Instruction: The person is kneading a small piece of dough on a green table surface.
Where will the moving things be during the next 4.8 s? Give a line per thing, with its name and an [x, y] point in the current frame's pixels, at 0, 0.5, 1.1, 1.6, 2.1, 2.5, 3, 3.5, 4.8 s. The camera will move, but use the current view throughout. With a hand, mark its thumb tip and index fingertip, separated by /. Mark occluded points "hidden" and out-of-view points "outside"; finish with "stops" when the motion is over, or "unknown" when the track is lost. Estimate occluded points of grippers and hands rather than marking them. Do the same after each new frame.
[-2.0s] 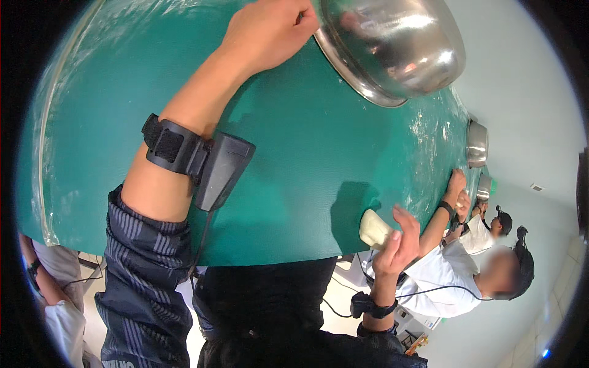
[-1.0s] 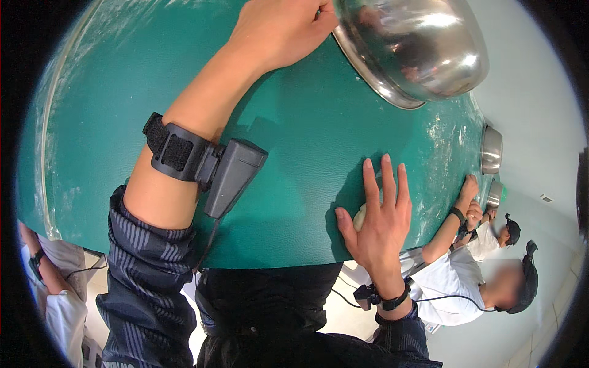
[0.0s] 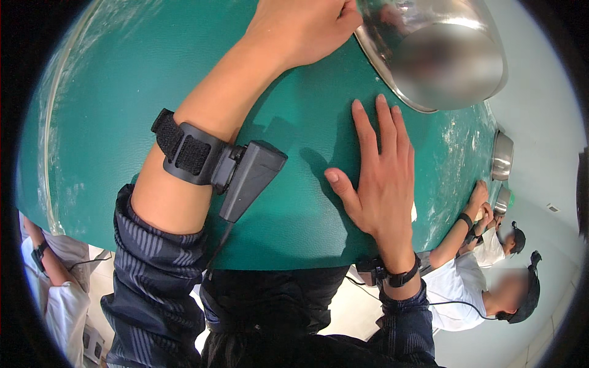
small pale dough piece: [413, 213] [367, 214] [367, 194] [373, 188] [378, 187] [406, 186] [418, 213] [405, 209] [390, 163]
right hand: [319, 172]/[359, 107] [318, 143]/[353, 83] [349, 106]/[360, 89] [372, 117]/[376, 117] [354, 198]/[374, 167] [391, 193]/[421, 169] [432, 226]/[441, 213] [399, 216]/[417, 198] [358, 163]/[408, 106]

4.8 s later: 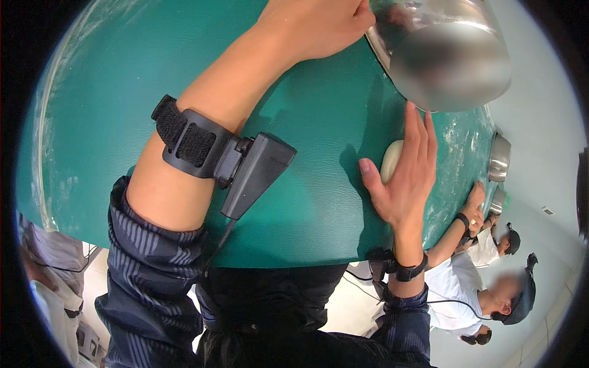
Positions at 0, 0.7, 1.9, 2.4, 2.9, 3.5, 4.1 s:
small pale dough piece: [393, 161] [382, 151] [429, 163] [415, 195] [395, 247] [387, 234] [385, 208]
right hand: [361, 160]/[413, 104] [347, 143]/[371, 85] [462, 128]/[429, 130] [415, 196]/[434, 178] [388, 254]/[394, 252] [353, 253]/[377, 217] [344, 223]/[375, 168]

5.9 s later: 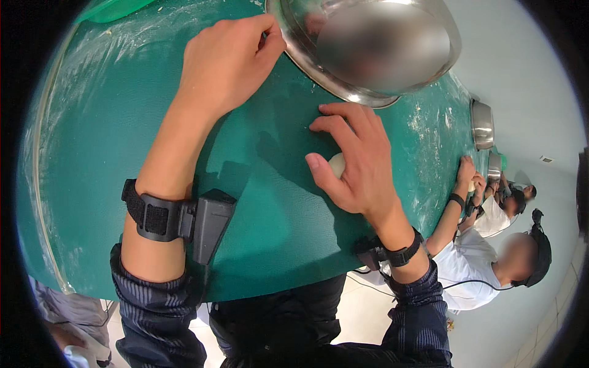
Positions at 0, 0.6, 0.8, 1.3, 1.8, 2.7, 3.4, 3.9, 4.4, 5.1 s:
small pale dough piece: [339, 167] [338, 176] [337, 169] [335, 157] [349, 163] [389, 242] [377, 235] [368, 215] [370, 198] [361, 191]
right hand: [307, 161]/[322, 130] [301, 132]/[323, 120] [295, 119]/[321, 116] [287, 96]/[312, 102] [329, 167]/[334, 142] [395, 236]/[401, 234] [368, 232]/[375, 227] [351, 212]/[368, 192] [351, 194]/[371, 159] [352, 169]/[366, 138]

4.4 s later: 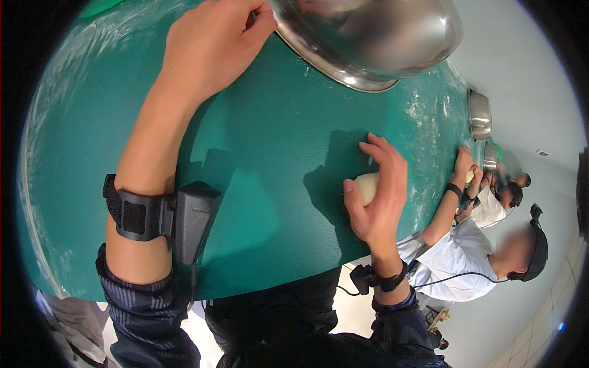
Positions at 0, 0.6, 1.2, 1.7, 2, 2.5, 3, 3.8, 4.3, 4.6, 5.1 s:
small pale dough piece: [366, 189] [356, 181] [354, 172] [354, 160] [354, 153] [355, 147] [354, 139] [380, 165] [411, 177] [397, 203] [383, 206]
right hand: [346, 184]/[367, 147] [347, 157]/[362, 125] [349, 129]/[356, 120] [349, 100]/[354, 103] [351, 89]/[356, 95] [362, 77]/[369, 102] [353, 66]/[365, 92] [359, 177]/[370, 145] [439, 163]/[436, 167] [404, 205]/[415, 191] [372, 210]/[393, 185]

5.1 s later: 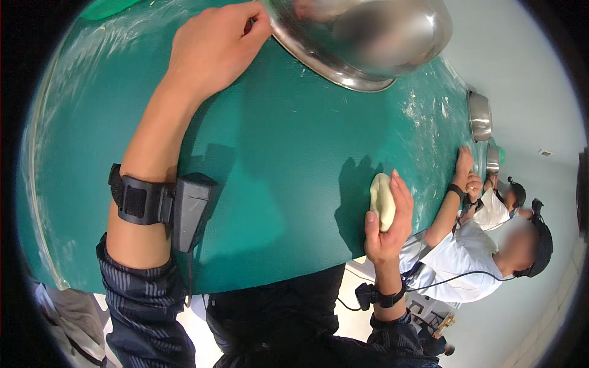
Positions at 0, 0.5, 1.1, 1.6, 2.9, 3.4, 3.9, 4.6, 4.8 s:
small pale dough piece: [383, 201] [378, 177] [375, 158] [377, 145] [371, 138] [372, 132] [373, 130] [397, 173] [402, 202]
right hand: [373, 207]/[392, 181] [359, 178]/[381, 140] [356, 158]/[378, 117] [356, 140]/[378, 106] [374, 100]/[381, 94] [376, 87]/[377, 93] [379, 83]/[374, 93] [382, 166]/[400, 148] [402, 203]/[416, 191]

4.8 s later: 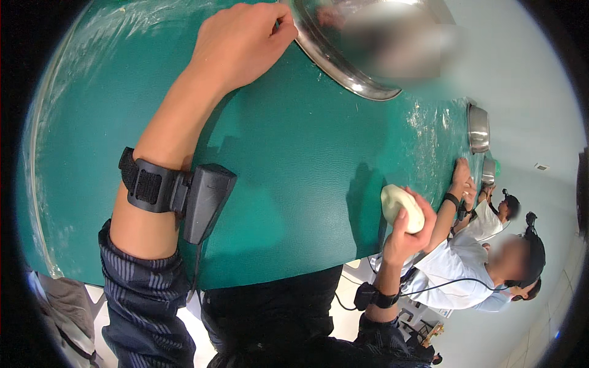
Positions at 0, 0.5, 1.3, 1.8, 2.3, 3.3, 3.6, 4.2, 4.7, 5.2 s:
small pale dough piece: [401, 208] [384, 237] [374, 215] [369, 200] [370, 189] [372, 173] [367, 176] [366, 170] [367, 163] [365, 158]
right hand: [402, 208]/[415, 198] [389, 240]/[401, 224] [361, 213]/[393, 184] [350, 197]/[380, 160] [347, 185]/[377, 142] [351, 152]/[378, 118] [353, 139]/[377, 112] [361, 119]/[377, 105] [365, 105]/[375, 102] [364, 94]/[370, 109]

